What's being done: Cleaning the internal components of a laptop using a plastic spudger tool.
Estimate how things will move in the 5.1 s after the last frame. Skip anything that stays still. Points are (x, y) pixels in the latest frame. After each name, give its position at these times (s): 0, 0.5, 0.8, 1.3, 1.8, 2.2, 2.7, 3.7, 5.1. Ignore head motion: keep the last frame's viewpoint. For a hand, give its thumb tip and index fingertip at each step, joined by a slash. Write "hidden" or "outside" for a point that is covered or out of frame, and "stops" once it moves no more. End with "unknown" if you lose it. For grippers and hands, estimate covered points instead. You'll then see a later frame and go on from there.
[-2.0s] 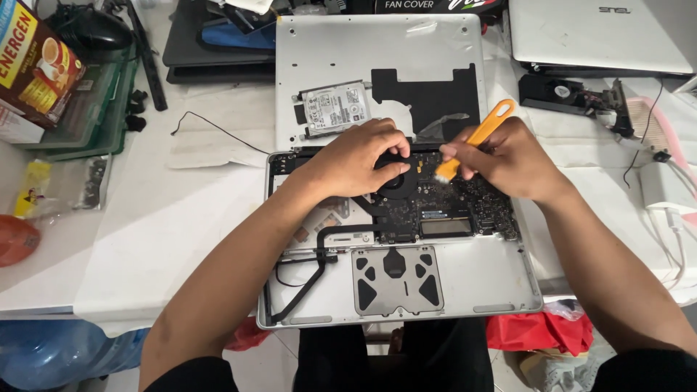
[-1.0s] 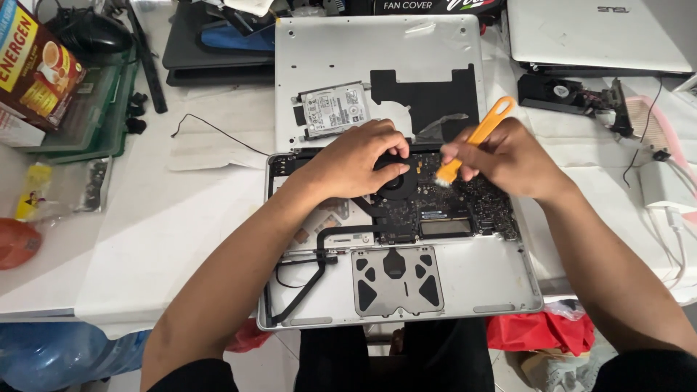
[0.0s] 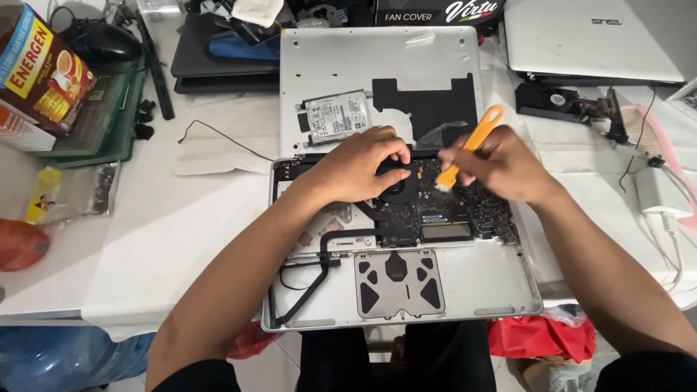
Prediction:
orange plastic cleaning brush: (470, 146) (480, 135) (480, 137) (476, 139) (476, 131) (477, 132) (476, 130) (478, 122) (477, 124)
left hand: (402, 177)/(401, 167) (402, 177)/(401, 168) (401, 177)/(401, 166) (407, 179)/(402, 167) (462, 270)/(493, 222) (465, 373)/(486, 341) (556, 375)/outside (432, 192)/(459, 198) (415, 192)/(419, 178)
right hand: (444, 155)/(444, 175) (453, 141)/(454, 160) (452, 145)/(456, 167) (448, 147)/(450, 160) (450, 141)/(449, 150) (452, 137)/(455, 158) (453, 134)/(459, 157) (451, 127)/(452, 143) (451, 127)/(450, 145)

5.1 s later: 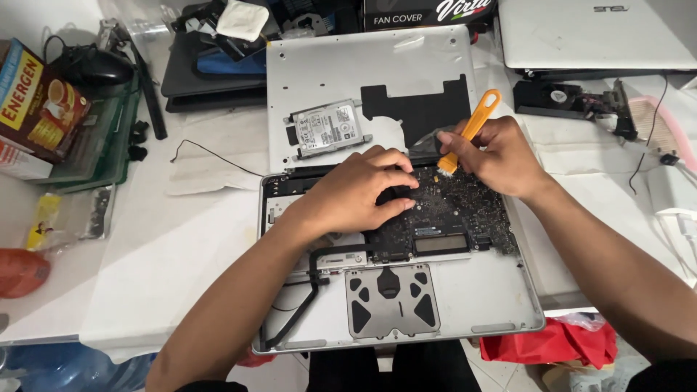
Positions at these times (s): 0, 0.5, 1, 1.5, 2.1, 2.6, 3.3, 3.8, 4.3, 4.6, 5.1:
orange plastic cleaning brush: (469, 132) (470, 133) (469, 132) (469, 131) (470, 132) (461, 158) (450, 172) (449, 171) (452, 166) stops
left hand: (408, 205)/(412, 190) (407, 204)/(411, 189) (408, 205)/(412, 190) (407, 204)/(411, 190) (407, 205)/(411, 191) (404, 207)/(408, 188) (413, 214)/(413, 178) stops
right hand: (442, 136)/(443, 154) (442, 138)/(442, 156) (441, 138)/(443, 156) (440, 139)/(442, 157) (440, 144)/(439, 157) (432, 173)/(431, 184) (419, 182)/(427, 201) (420, 181)/(427, 198) (422, 177)/(429, 195) (423, 182)/(433, 202) (424, 175)/(429, 195)

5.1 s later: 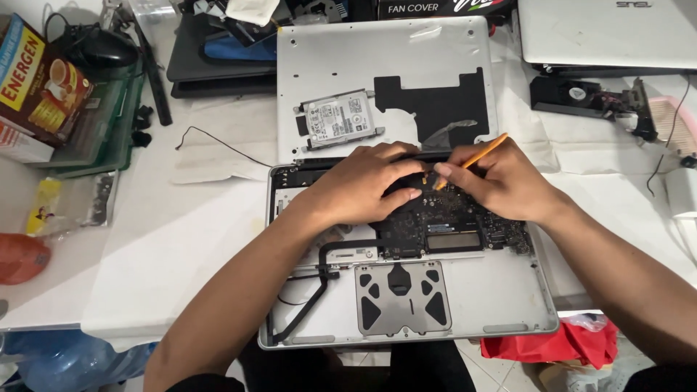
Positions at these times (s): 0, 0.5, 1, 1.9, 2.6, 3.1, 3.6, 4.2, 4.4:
right hand: (439, 171)/(443, 191) (442, 171)/(448, 193) (438, 168)/(446, 190) (440, 165)/(443, 185) (443, 165)/(449, 186) (441, 162)/(446, 182) (442, 161)/(449, 182) (442, 158)/(443, 176) (441, 159)/(444, 178)

